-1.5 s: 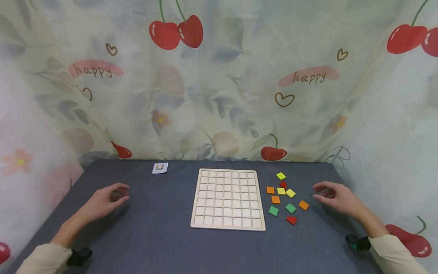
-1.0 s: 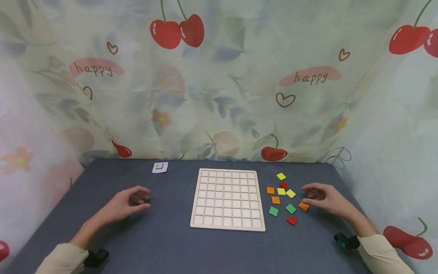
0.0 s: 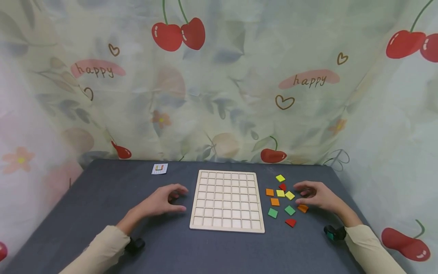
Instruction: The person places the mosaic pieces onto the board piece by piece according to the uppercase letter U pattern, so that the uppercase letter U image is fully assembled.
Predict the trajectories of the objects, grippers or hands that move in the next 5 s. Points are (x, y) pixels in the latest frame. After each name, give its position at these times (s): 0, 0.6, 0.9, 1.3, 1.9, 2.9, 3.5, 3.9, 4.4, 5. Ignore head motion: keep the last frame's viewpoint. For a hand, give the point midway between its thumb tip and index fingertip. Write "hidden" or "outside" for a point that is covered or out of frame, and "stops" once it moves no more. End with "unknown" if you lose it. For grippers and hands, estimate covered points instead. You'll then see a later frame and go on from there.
yellow square mosaic tile: (289, 196) (289, 196) (289, 196) (290, 196) (289, 195) (291, 193) (291, 189) (286, 189) (278, 190) (263, 191)
left hand: (189, 197) (196, 197) stops
right hand: (293, 192) (289, 192) (287, 192) (287, 193) (287, 193) (288, 192) (289, 188) (284, 188) (276, 187) (261, 188)

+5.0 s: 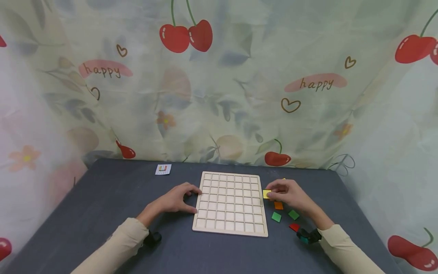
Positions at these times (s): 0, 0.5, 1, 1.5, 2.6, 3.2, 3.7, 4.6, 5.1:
yellow square mosaic tile: (267, 194) (250, 195) (237, 189) (228, 185) (216, 181) stops
right hand: (265, 191) (249, 190) (236, 185) (228, 181) (215, 177) (214, 179) (214, 179) (214, 180) (218, 177)

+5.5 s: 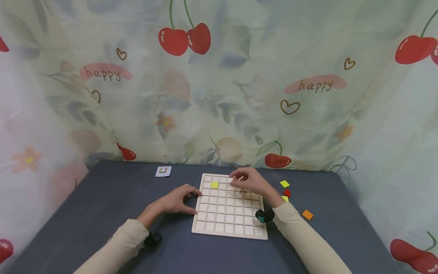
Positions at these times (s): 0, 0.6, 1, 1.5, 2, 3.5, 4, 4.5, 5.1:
yellow square mosaic tile: (285, 199) (285, 199) (285, 199) (285, 199) (285, 199) (285, 197) (285, 193) (281, 190) (270, 188)
right hand: (231, 179) (251, 181) (265, 184) (278, 189) (282, 195) (281, 196) (282, 193) (278, 189) (268, 186)

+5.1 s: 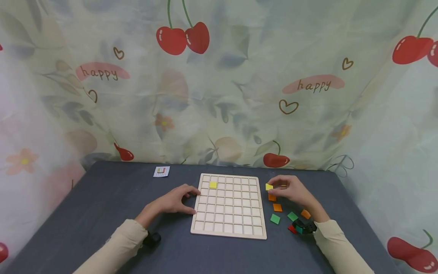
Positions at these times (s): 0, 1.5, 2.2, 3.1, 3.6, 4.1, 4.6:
yellow square mosaic tile: (269, 187) (246, 187) (233, 186) (217, 188) (214, 190) stops
right hand: (267, 186) (245, 182) (232, 182) (217, 185) (214, 187) stops

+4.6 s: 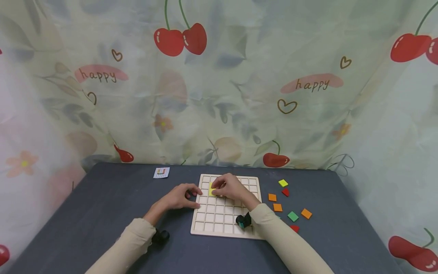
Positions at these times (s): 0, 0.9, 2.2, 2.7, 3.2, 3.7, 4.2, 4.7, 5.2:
right hand: (212, 188) (212, 189) (235, 188) (250, 191) (266, 192) (282, 186) (286, 179) (280, 178) (279, 179)

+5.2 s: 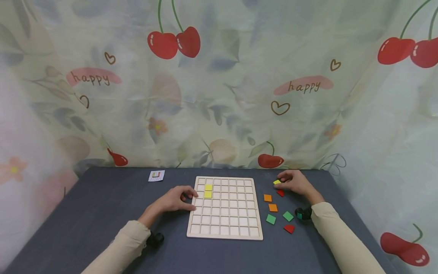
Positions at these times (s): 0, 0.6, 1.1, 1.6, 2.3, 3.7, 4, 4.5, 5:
yellow square mosaic tile: (277, 183) (277, 183) (277, 182) (279, 182) (279, 180) (256, 191) (249, 195) (237, 200) (227, 203)
right hand: (274, 180) (274, 181) (274, 181) (275, 180) (275, 178) (254, 189) (248, 192) (236, 195) (227, 199)

